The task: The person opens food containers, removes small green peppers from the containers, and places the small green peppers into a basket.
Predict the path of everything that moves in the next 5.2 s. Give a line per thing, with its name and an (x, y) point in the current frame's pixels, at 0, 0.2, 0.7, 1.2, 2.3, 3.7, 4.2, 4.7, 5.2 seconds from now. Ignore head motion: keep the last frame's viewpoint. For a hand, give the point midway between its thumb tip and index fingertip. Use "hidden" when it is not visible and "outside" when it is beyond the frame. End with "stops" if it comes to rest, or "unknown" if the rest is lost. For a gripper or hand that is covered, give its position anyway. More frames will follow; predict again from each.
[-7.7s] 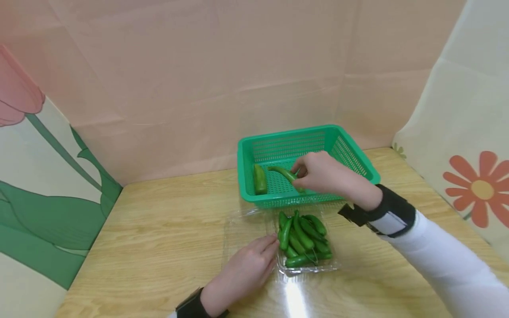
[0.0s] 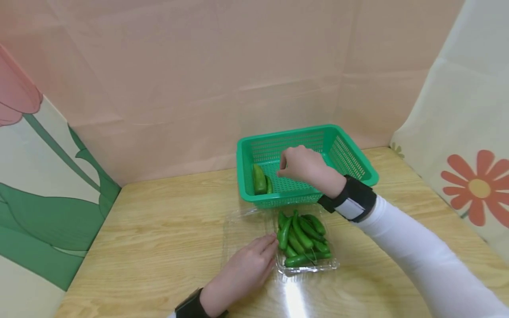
slender green pepper: (300, 233) (300, 233) (300, 233) hidden (294, 228) (298, 222) (297, 210) (293, 185) (288, 170)

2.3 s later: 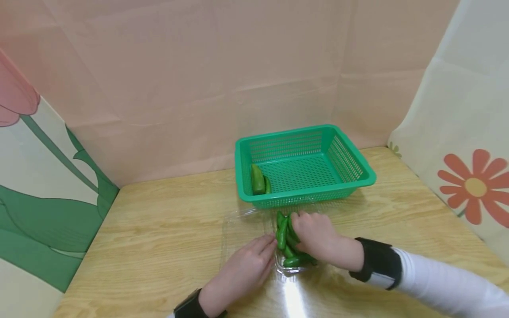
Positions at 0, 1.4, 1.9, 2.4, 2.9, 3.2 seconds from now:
slender green pepper: (292, 228) (297, 222) (295, 210) (292, 185) (286, 170) (285, 167)
left hand: (289, 250) (290, 250) (290, 248) (290, 243) (289, 239) (288, 236)
right hand: (312, 236) (315, 227) (311, 214) (308, 191) (302, 176) (301, 173)

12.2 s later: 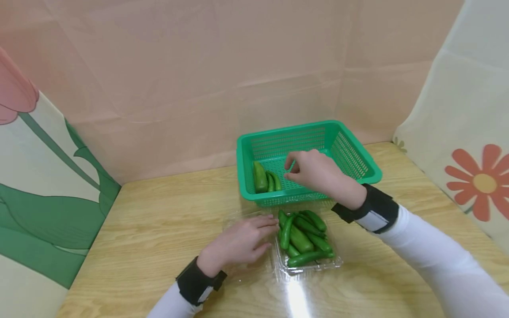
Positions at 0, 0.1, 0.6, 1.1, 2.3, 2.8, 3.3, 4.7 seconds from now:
curved green pepper: (317, 220) (317, 220) (317, 220) (317, 220) (310, 214) (309, 215) (309, 215) (314, 210)

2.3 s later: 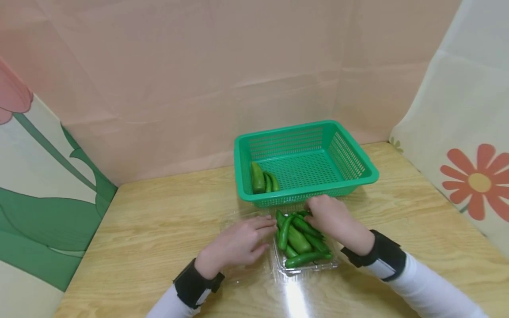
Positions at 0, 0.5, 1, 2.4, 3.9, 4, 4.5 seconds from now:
curved green pepper: (307, 214) (307, 215) (307, 215) (312, 210) (300, 187) (300, 184) (292, 166)
right hand: (320, 216) (321, 220) (324, 220) (325, 211) (311, 186) (310, 183) (304, 165)

